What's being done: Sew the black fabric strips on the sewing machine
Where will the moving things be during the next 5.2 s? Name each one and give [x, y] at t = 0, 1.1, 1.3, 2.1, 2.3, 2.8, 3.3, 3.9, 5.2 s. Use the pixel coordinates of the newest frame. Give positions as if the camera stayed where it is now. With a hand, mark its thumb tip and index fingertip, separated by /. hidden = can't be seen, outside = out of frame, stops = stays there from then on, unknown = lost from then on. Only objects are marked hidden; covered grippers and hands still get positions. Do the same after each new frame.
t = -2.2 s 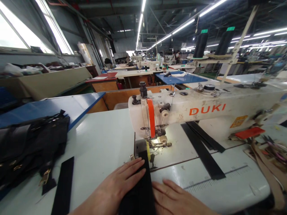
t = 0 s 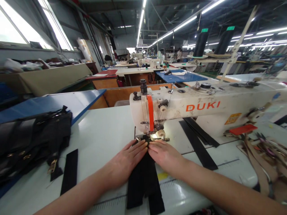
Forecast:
black fabric zipper panel: [144, 170] [144, 170] [144, 169] [144, 168] [144, 169] [145, 168] [145, 170] [144, 167] [141, 139]
left hand: [136, 163]/[150, 153] outside/[157, 204] outside/[156, 204] outside/[158, 203] outside/[159, 206] outside/[159, 207] outside/[161, 207] [150, 212]/[157, 204] [148, 154]/[151, 151]
right hand: [152, 156]/[148, 154] outside outside outside [171, 208]/[165, 210] [169, 206]/[164, 212] [168, 206]/[161, 209] [165, 202]/[161, 203] [152, 156]/[154, 156]

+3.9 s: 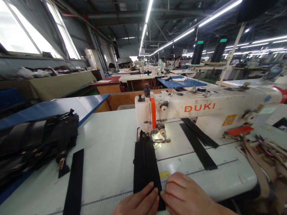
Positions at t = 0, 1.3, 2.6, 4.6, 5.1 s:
black fabric zipper panel: [146, 165] [143, 138] [153, 202] [122, 192] [119, 178]
black fabric strip: [75, 183] [75, 183] [75, 183] [75, 183] [113, 188]
left hand: [151, 208]/[158, 202] [150, 153]/[152, 150] [144, 213]/[156, 201] [78, 211]/[85, 186] unknown
right hand: [166, 197]/[162, 199] [154, 156]/[156, 156] [163, 206]/[159, 202] [124, 176]/[129, 170] [129, 171]/[129, 157]

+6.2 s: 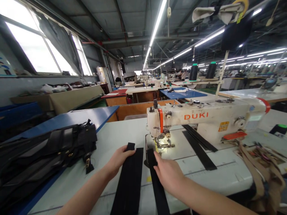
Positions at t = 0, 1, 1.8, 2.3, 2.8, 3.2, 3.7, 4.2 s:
black fabric zipper panel: [129, 184] [140, 187] [148, 181] [150, 177] [150, 177] [150, 176] [150, 179] [152, 175]
black fabric strip: [157, 185] [158, 180] [157, 179] [157, 176] [157, 176] [158, 175] [159, 178] [160, 174]
left hand: [137, 150]/[137, 151] [132, 183]/[143, 165] [147, 175]/[158, 164] [147, 169]/[159, 160] [147, 168]/[158, 160] [147, 170]/[158, 161] [145, 181]/[158, 162] [150, 173]/[160, 157]
right hand: [157, 167]/[154, 155] [136, 203]/[137, 208] [151, 193]/[149, 168] [156, 189]/[148, 174] [157, 189]/[147, 178] [163, 190]/[155, 181] [158, 170]/[155, 166] [159, 164]/[157, 162]

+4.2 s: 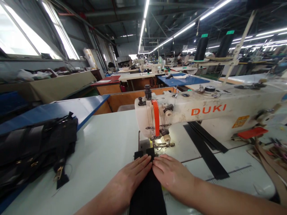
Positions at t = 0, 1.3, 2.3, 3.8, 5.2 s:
black fabric zipper panel: [145, 189] [148, 185] [147, 189] [148, 179] [147, 178]
black fabric strip: [155, 186] [159, 183] [159, 187] [159, 180] [158, 177]
left hand: [142, 185]/[156, 164] [138, 178]/[157, 160] outside/[161, 212] outside outside
right hand: [155, 171]/[152, 169] [157, 159]/[154, 158] outside outside outside

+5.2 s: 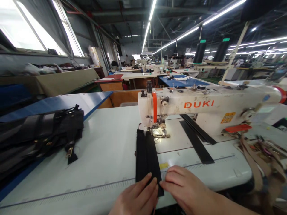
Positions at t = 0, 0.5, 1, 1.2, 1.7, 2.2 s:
black fabric zipper panel: [144, 159] [144, 157] [143, 145] [143, 139] [142, 132] [138, 129]
black fabric strip: [153, 159] [153, 158] [151, 147] [150, 142] [149, 133] [145, 132]
right hand: [169, 188]/[159, 188] [163, 186]/[160, 187] [161, 170]/[159, 171] [159, 159]/[158, 161] [155, 143]/[155, 144] [157, 145]/[157, 149]

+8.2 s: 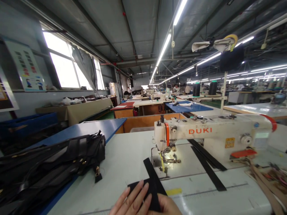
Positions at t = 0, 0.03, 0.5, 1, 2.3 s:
black fabric zipper panel: hidden hidden [141, 199] hidden [158, 191]
black fabric strip: [156, 181] [156, 181] [156, 181] [164, 194] [160, 203]

